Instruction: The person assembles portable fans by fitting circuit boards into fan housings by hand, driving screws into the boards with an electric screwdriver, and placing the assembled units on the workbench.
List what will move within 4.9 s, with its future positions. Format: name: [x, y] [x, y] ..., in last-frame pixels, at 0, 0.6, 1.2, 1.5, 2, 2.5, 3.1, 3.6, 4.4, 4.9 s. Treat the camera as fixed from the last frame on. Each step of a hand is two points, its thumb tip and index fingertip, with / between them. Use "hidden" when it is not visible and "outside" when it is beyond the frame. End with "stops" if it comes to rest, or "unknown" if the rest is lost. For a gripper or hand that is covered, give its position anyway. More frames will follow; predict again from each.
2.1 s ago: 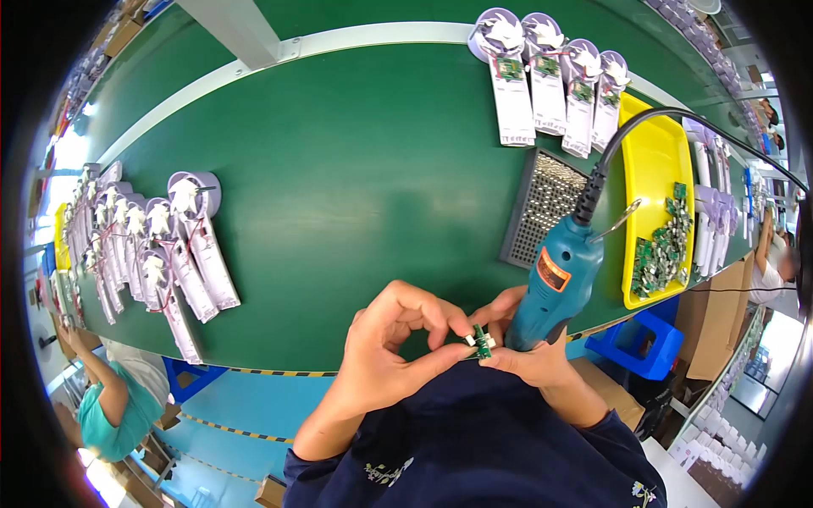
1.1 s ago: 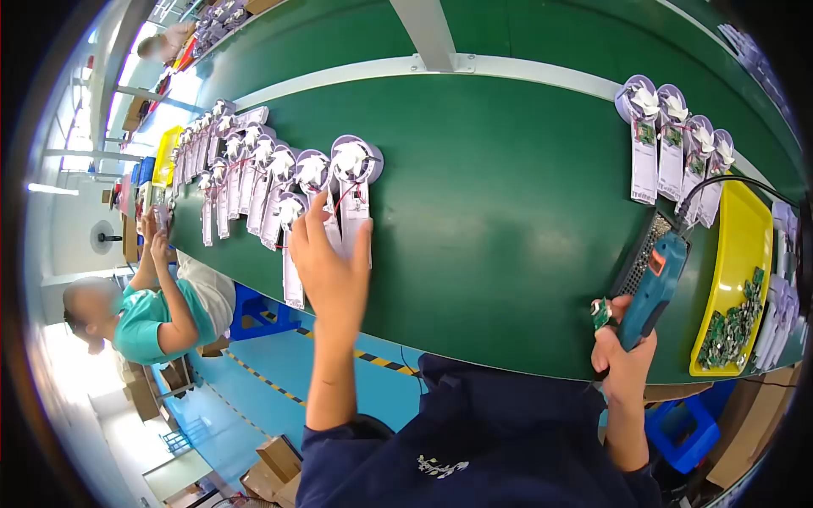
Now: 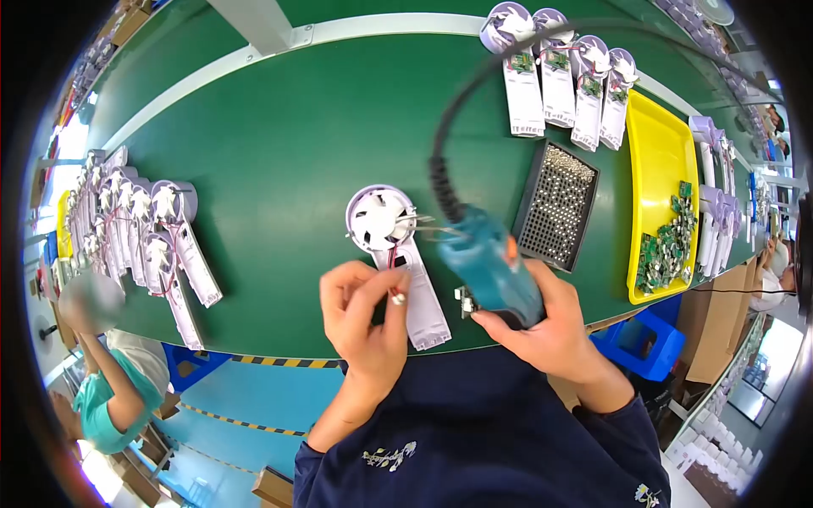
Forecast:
teal electric screwdriver: [493, 269] [408, 248] [436, 202] [435, 202] [440, 210] [703, 262] [685, 241] [679, 237] [640, 277] [656, 296]
small green circuit board: [466, 302] [437, 284] [408, 267] [406, 265] [409, 266] [425, 258] [488, 239] [486, 238] [494, 236] [487, 237]
lilac fan housing: [400, 264] [410, 265] [408, 260] [407, 259] [408, 259] [421, 253] [478, 233] [477, 233] [488, 229] [485, 232]
left hand: [396, 281]/[393, 274] [378, 275]/[377, 260] [392, 275]/[387, 259] [397, 281]/[385, 257] [406, 288]/[392, 258] [421, 278]/[414, 246] [478, 257]/[480, 226] stops
right hand: [483, 320]/[492, 264] [433, 287]/[424, 232] [411, 264]/[433, 234] [411, 262]/[430, 237] [412, 263]/[428, 247] [731, 321]/[674, 231] [700, 328]/[664, 206] [683, 329]/[647, 201] [665, 367]/[619, 241] [674, 378]/[630, 259]

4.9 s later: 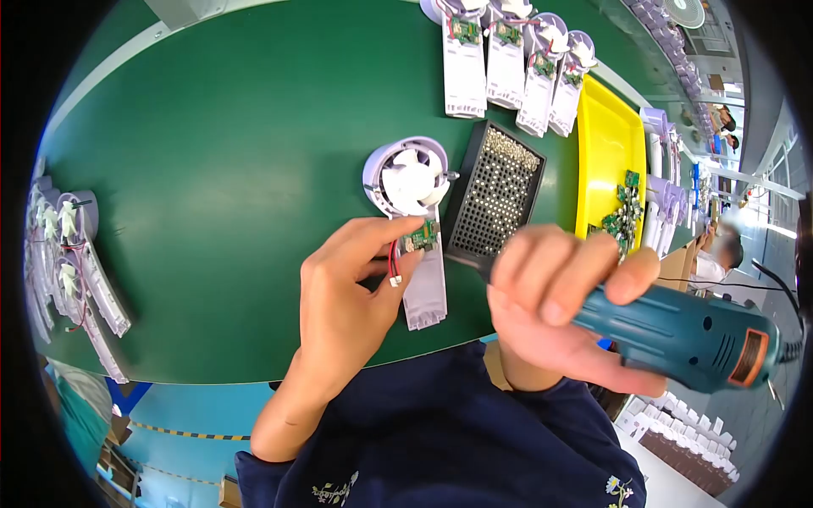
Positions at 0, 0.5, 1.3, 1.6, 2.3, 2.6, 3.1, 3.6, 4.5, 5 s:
teal electric screwdriver: [642, 325] [489, 228] [508, 218] [539, 225] [632, 370] [603, 371] [593, 379] [575, 413] [601, 361] [536, 350]
small green circuit board: [420, 236] [411, 262] [434, 254] [397, 248] [371, 245] [371, 245] [371, 243] [372, 243] [370, 246] [362, 247]
lilac fan housing: [417, 229] [414, 250] [428, 246] [393, 243] [364, 236] [363, 235] [363, 236] [362, 238] [362, 236] [357, 242]
left hand: [414, 256]/[415, 218] [406, 282]/[400, 243] [416, 271]/[421, 234] [377, 265]/[380, 226] [372, 265]/[357, 230] [371, 268]/[355, 233] [371, 268]/[354, 230] [368, 268]/[352, 229] [367, 279]/[360, 229] [340, 274]/[345, 229]
right hand: [653, 407]/[619, 287] [452, 292]/[448, 241] [463, 271]/[458, 244] [524, 259]/[484, 239] [615, 476]/[759, 300] [598, 482]/[749, 323] [582, 489]/[759, 318] outside/[768, 362] [607, 497]/[784, 332] [615, 455]/[637, 405]

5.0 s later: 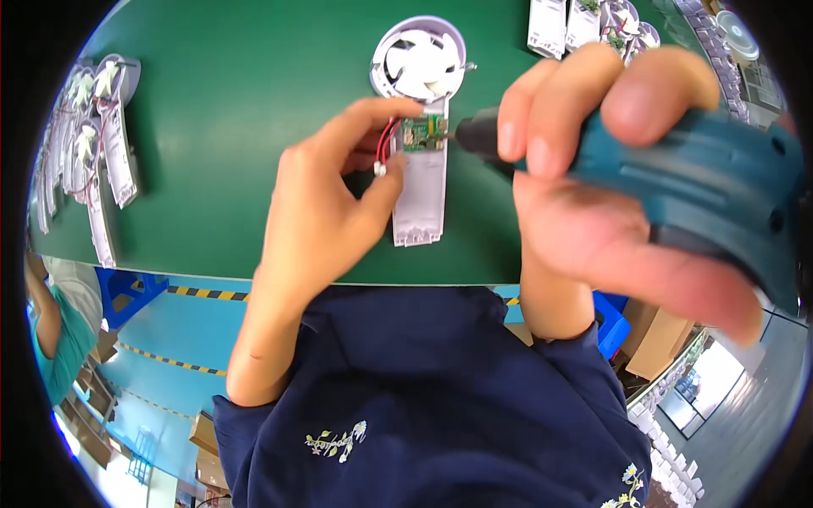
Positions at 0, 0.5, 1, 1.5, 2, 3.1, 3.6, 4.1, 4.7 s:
teal electric screwdriver: [661, 171] [639, 139] [647, 220] [652, 262] [619, 234] [555, 148] [549, 154] [563, 156] [566, 156]
small green circuit board: [424, 133] [422, 129] [421, 131] [424, 131] [428, 132] [447, 159] [449, 162] [455, 163] [456, 170]
lilac fan housing: [420, 127] [418, 129] [417, 127] [421, 123] [422, 123] [446, 146] [451, 150] stops
left hand: [392, 159]/[412, 110] [392, 143]/[412, 106] [407, 154]/[413, 112] [410, 151]/[413, 110] [408, 153]/[412, 113] [429, 186]/[425, 129] [437, 186]/[431, 131] [443, 189]/[431, 132] [442, 194]/[428, 135]

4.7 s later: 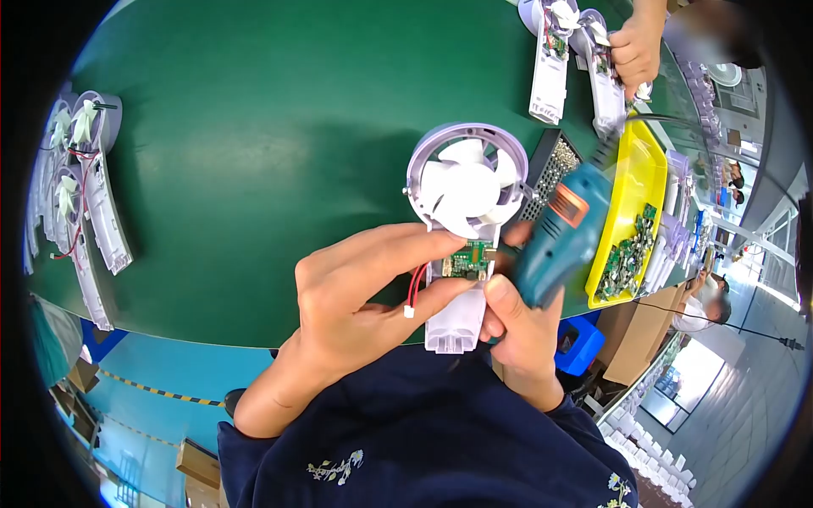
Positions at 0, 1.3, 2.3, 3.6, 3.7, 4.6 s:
teal electric screwdriver: [559, 241] [574, 215] [595, 234] [624, 249] [643, 268] [682, 249]
small green circuit board: [467, 262] [508, 245] [520, 263] [591, 190] [613, 117] [612, 102]
lilac fan housing: [462, 240] [511, 297] [523, 310] [592, 189] [610, 125] [611, 104]
left hand: [451, 278]/[445, 234] [482, 236]/[485, 234] [486, 254]/[483, 253] [601, 181]/[599, 161] [622, 114]/[614, 104] [650, 205]/[676, 166]
right hand: [487, 281]/[511, 231] [553, 252]/[507, 224] [570, 268]/[540, 244] [618, 256]/[601, 231] [638, 268]/[630, 247] [657, 260]/[672, 233]

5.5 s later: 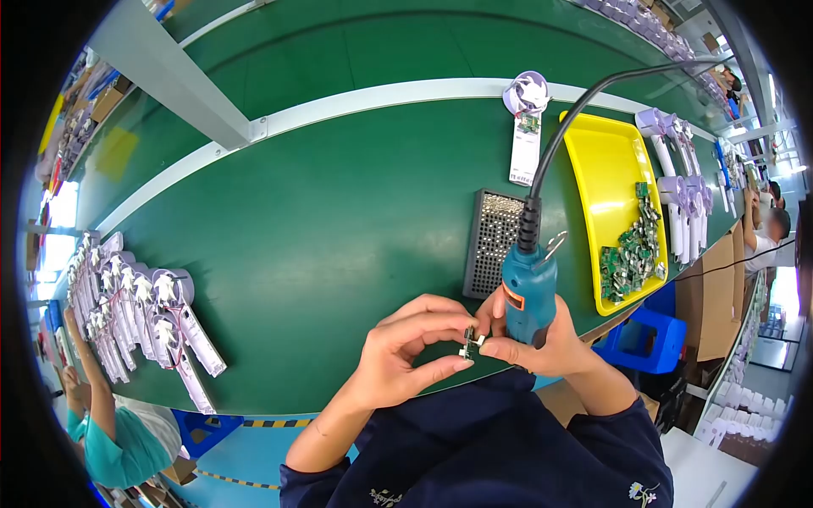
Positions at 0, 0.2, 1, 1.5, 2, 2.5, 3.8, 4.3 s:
teal electric screwdriver: [528, 298] [527, 296] [522, 287] [508, 318] [482, 291] [470, 305] [430, 315] [442, 308]
small green circuit board: [470, 343] [471, 341] [448, 340] [439, 354] [435, 331] [426, 329] [392, 347] [402, 340]
lilac fan housing: [185, 317] [185, 317] [185, 317] [185, 317] [185, 317] [190, 313] [257, 262] [265, 263]
lilac fan housing: [180, 363] [180, 363] [180, 363] [180, 363] [180, 363] [172, 346] [253, 355] [256, 364]
lilac fan housing: [146, 317] [146, 317] [146, 317] [146, 317] [146, 317] [144, 322] [233, 311] hidden
lilac fan housing: [130, 310] [130, 310] [130, 310] [130, 310] [130, 310] [127, 316] [203, 294] [201, 291]
lilac fan housing: [116, 302] [116, 302] [116, 302] [116, 302] [116, 302] [116, 302] [170, 286] [167, 298]
lilac fan housing: hidden hidden hidden hidden [109, 318] [109, 318] [154, 317] [149, 322]
left hand: [464, 365]/[473, 320] [465, 364]/[473, 319] [442, 354]/[436, 319] [439, 372]/[409, 335] [225, 329]/[172, 319] [203, 310]/[147, 302] [196, 254]/[157, 253] [277, 286]/[267, 232]
right hand: [483, 353]/[491, 308] [483, 352]/[493, 307] [467, 343]/[480, 300] [454, 367]/[469, 289] [445, 352]/[447, 299] [439, 346]/[443, 300] [409, 360]/[403, 310] [419, 355]/[414, 302]

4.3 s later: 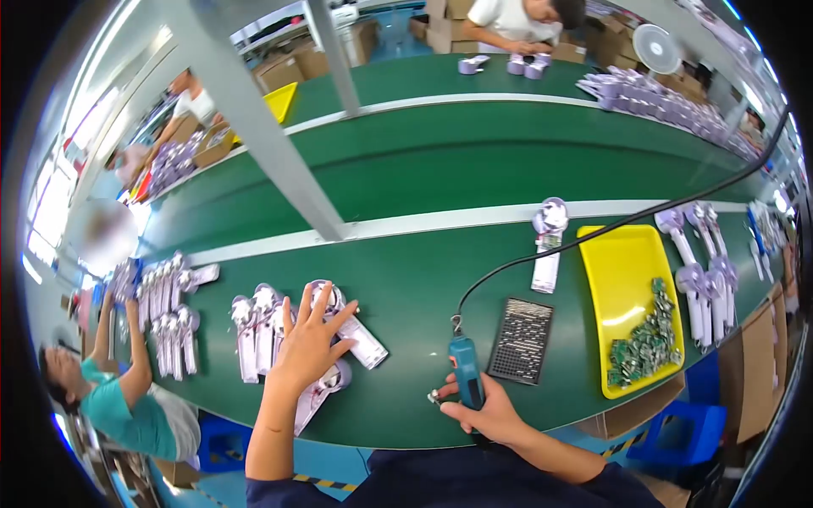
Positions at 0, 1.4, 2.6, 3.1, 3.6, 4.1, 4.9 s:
teal electric screwdriver: [467, 377] [474, 399] [493, 381] [493, 384] [498, 378] stops
small green circuit board: [434, 396] hidden [459, 398] stops
lilac fan housing: [346, 325] [453, 394] stops
lilac fan housing: [245, 337] [262, 335] hidden hidden hidden hidden hidden
left hand: [351, 343]/[351, 305] [438, 394]/[441, 385] [453, 409]/[449, 391] [450, 409]/[446, 391] [451, 409]/[448, 392] [445, 397]/[443, 387] [445, 402]/[444, 392]
right hand: [444, 407]/[449, 372] [468, 417]/[474, 380] [463, 402]/[474, 388] stops

